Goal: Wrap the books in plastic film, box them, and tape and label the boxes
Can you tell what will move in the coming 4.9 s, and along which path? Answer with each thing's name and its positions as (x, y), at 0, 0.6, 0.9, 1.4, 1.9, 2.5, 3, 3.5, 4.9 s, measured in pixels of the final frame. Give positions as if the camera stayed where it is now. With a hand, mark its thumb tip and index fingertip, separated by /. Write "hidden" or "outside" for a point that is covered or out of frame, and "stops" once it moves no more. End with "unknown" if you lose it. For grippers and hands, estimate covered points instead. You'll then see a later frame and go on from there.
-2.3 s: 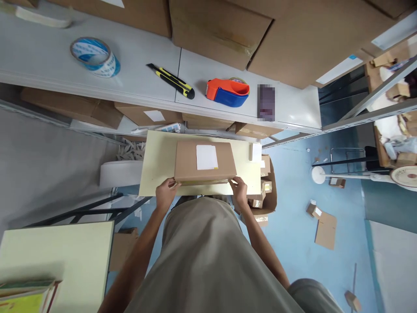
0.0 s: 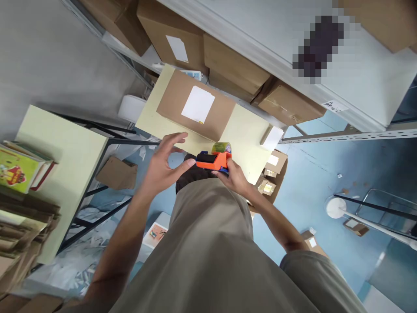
brown cardboard box: (196, 105) (196, 105) (196, 105) (196, 105) (196, 105) (196, 105) (195, 104) (197, 105) (182, 112)
orange and blue tape dispenser: (215, 159) (224, 166) (223, 166) (236, 162) (235, 153) (233, 153) (215, 157) (253, 152) (203, 148)
left hand: (195, 160)/(192, 139) (201, 169)/(201, 170) (199, 168)/(199, 167) (203, 151)/(203, 151) (204, 141)/(205, 141) (201, 136)/(201, 134) (203, 135)/(199, 133) (202, 136)/(198, 133) (210, 103)/(197, 83)
right hand: (214, 173)/(219, 165) (223, 177)/(225, 170) (219, 179)/(225, 171) (234, 170)/(241, 162) (230, 159)/(239, 154) (227, 159)/(234, 157) (217, 162)/(218, 160) (249, 154)/(253, 154) (210, 154)/(208, 150)

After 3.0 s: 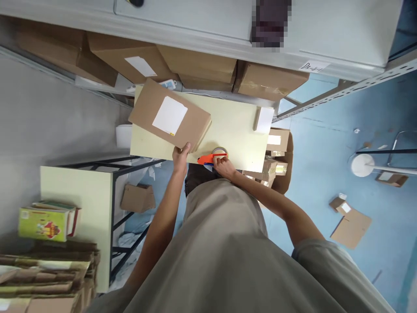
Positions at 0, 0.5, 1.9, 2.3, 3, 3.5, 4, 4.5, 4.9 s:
brown cardboard box: (171, 116) (173, 116) (162, 128) (164, 129) (165, 127) (168, 127) (164, 125) (143, 119) (143, 119)
orange and blue tape dispenser: (213, 157) (249, 140) (199, 152) (218, 134) (196, 157) (228, 130) (220, 122) (211, 89) outside
left hand: (190, 143)/(186, 141) (190, 143)/(186, 141) (186, 109)/(166, 94) (191, 114)/(174, 96) (196, 145)/(202, 134) (198, 147)/(204, 137) (198, 147)/(205, 136) (194, 111)/(198, 84) (174, 48)/(185, 28)
right hand: (215, 162)/(215, 160) (243, 145)/(248, 143) (205, 157)/(202, 154) (218, 142)/(221, 134) (200, 162)/(198, 158) (225, 139)/(230, 131) (214, 129)/(218, 129) (206, 105)/(213, 97) outside

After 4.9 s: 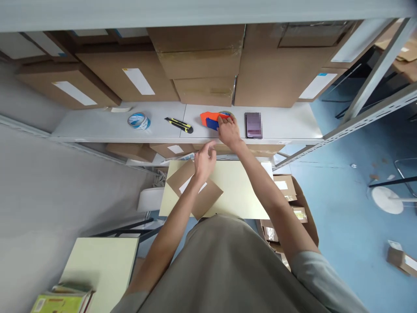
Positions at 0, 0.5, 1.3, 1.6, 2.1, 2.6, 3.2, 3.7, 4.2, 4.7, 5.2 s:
brown cardboard box: (195, 189) (198, 183) (203, 183) (201, 183) (198, 185) (217, 190) (216, 190) (220, 175) stops
left hand: (212, 151)/(217, 143) (217, 202)/(216, 199) (218, 201)/(216, 195) (210, 188)/(207, 183) (190, 159)/(186, 169) (197, 194)/(197, 200) (199, 192)/(200, 195) (203, 192)/(199, 181) (194, 196)/(189, 181) (242, 185)/(242, 176) (261, 185)/(261, 173)
right hand: (219, 128)/(219, 118) (233, 184)/(232, 179) (227, 196)/(220, 188) (227, 190)/(223, 187) (228, 186)/(219, 192) (241, 185)/(241, 186) (235, 185)/(235, 188) (234, 193)/(240, 186) (255, 193)/(255, 182) (261, 172)/(261, 161) (273, 169)/(271, 171)

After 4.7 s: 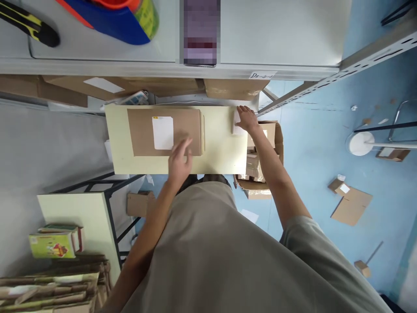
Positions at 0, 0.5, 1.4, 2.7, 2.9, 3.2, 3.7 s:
white shipping label: (238, 123) (241, 122) (241, 121) (244, 106) (250, 101) (285, 109) (216, 145)
left hand: (190, 150)/(192, 137) (224, 145)/(227, 129) (231, 136)/(233, 128) (245, 131)/(242, 117) (248, 132)/(242, 118) (246, 133)/(242, 116) (194, 162)/(196, 163)
right hand: (233, 124)/(236, 107) (246, 122)/(243, 124) (240, 135)/(237, 126) (252, 90)/(250, 95) (262, 90)/(259, 89) (292, 113)/(287, 113) (234, 139)/(234, 142)

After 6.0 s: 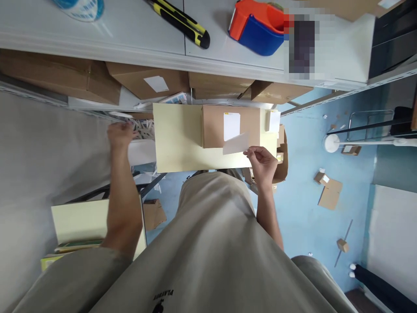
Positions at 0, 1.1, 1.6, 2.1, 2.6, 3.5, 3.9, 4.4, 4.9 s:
white shipping label: (236, 143) (269, 134) (271, 144) (245, 126) (241, 126) stops
left hand: (147, 119)/(142, 121) (241, 146)/(233, 143) (236, 149)/(238, 145) (228, 126)/(225, 127) (226, 126)/(223, 128) stops
right hand: (250, 150)/(248, 151) (257, 139)/(250, 144) (260, 153)/(256, 152) (241, 122)/(244, 127) (239, 123)/(241, 127) (237, 124)/(236, 126) (237, 124)/(236, 127) (238, 126)/(238, 123) (231, 126)/(228, 112)

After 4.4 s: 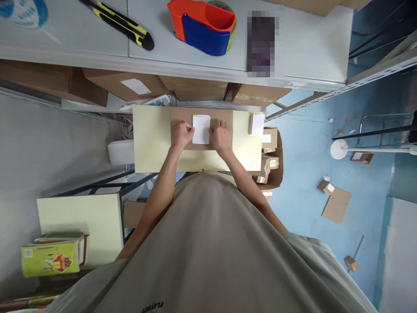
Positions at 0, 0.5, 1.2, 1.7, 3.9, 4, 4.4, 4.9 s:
brown cardboard box: (201, 129) (201, 129) (201, 129) (201, 129) (203, 128) (204, 131) (202, 146) (201, 155)
white shipping label: (201, 130) (200, 128) (200, 128) (200, 128) (200, 123) (201, 119) (199, 129) (197, 141)
left hand: (194, 130)/(195, 132) (194, 130)/(192, 131) (194, 142)/(196, 128) (204, 150)/(199, 131) (180, 151)/(179, 145) (177, 149)/(176, 144) (172, 146)/(171, 145) (173, 160)/(174, 157)
right hand: (208, 129)/(210, 126) (198, 128)/(197, 114) (199, 147)/(198, 132) (204, 124)/(207, 110) unknown

